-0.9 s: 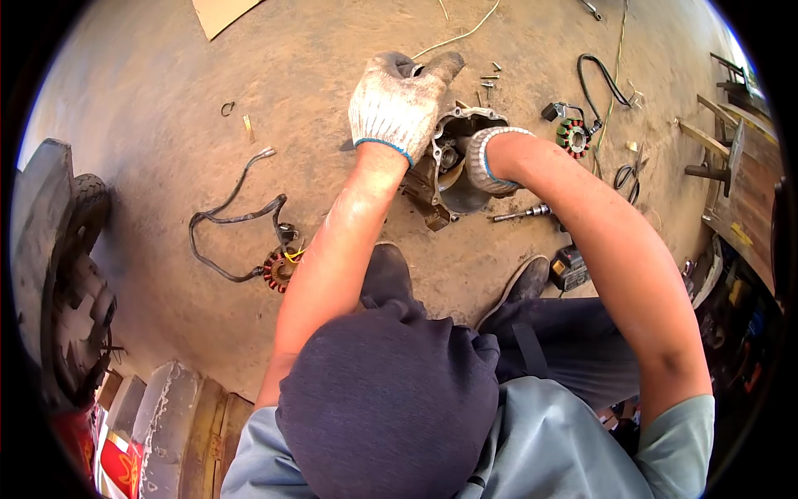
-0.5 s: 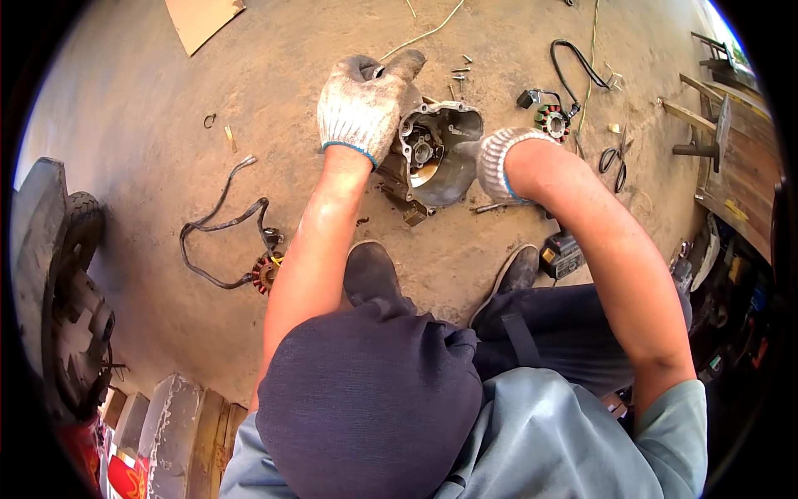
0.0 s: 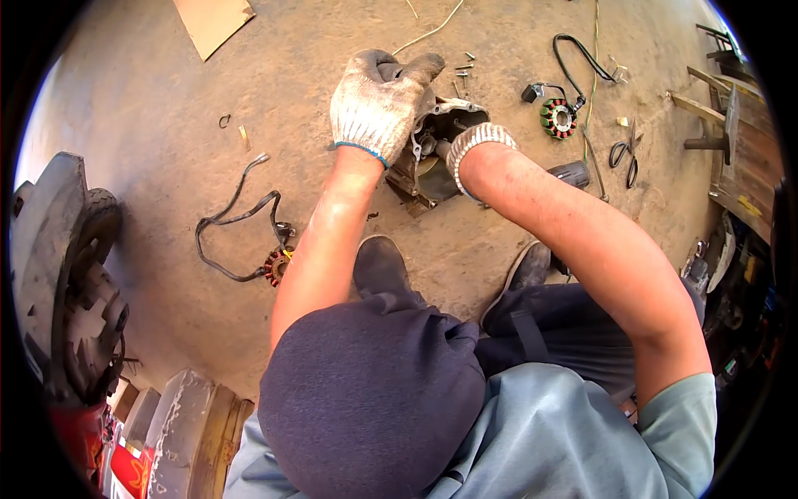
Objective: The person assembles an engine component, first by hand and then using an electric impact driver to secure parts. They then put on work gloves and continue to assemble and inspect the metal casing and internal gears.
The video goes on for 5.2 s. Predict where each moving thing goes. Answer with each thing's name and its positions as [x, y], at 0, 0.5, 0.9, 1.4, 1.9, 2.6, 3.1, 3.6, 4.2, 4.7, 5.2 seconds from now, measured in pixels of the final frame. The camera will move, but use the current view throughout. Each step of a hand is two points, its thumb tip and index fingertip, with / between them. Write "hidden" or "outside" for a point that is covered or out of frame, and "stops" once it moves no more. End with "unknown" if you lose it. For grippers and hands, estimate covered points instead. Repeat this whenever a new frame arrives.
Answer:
metal engine casing: [434, 152] [437, 155] [438, 152] [438, 145] [367, 147] [362, 154] [402, 156] [402, 157] [400, 161] [383, 162] [378, 178]
small black rubber piece: hidden hidden hidden hidden [485, 110] [442, 65] stops
left hand: [436, 67]/[392, 73] [459, 74]/[406, 72] [446, 72]/[395, 70] [422, 61]/[381, 70] [287, 78]/[290, 97] [269, 102]/[285, 116] [298, 96]/[321, 108] [287, 115]/[317, 119] [292, 131]/[311, 118] [274, 149]/[304, 70] [287, 129]/[317, 92]
right hand: [471, 182]/[463, 168] [471, 185]/[462, 171] [482, 201]/[460, 191] [459, 169]/[460, 164] [492, 104]/[484, 113] [461, 144]/[473, 159] [464, 148]/[450, 143] [467, 176]/[451, 133] [463, 146]/[447, 135] [467, 154]/[434, 153] [475, 116]/[414, 126]

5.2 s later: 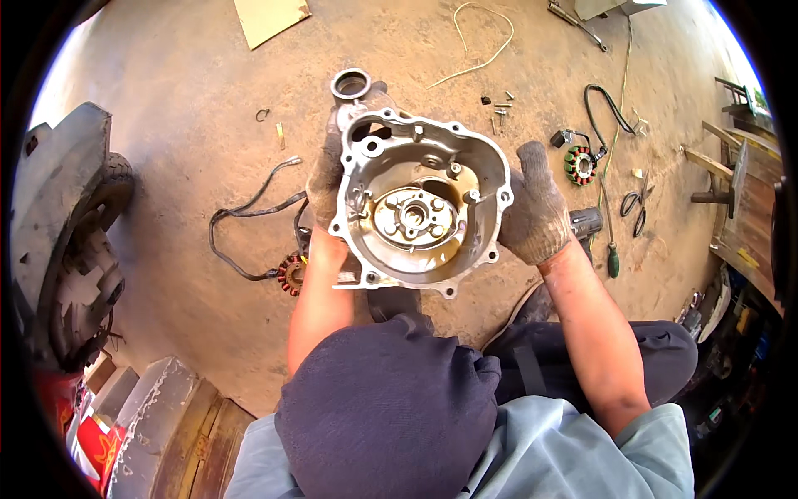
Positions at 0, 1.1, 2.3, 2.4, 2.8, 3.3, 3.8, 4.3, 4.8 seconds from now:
metal engine casing: [418, 200] [441, 125] [446, 141] [439, 146] [417, 141] [391, 141] [402, 146] [387, 143] [398, 152]
left hand: [336, 135]/[368, 105] [328, 143]/[388, 94] [365, 160]/[398, 104] [354, 162]/[391, 103] [322, 156]/[366, 113] [288, 167]/[333, 115] [298, 168]/[347, 113] [307, 150]/[361, 106] [323, 160]/[373, 124]
right hand: [518, 155]/[457, 155] [506, 169]/[506, 114] [545, 204]/[503, 175] [545, 203]/[502, 178] [592, 206]/[577, 195] [513, 218]/[489, 168] [500, 207]/[485, 174] [503, 246]/[492, 218] [459, 209]/[466, 198]

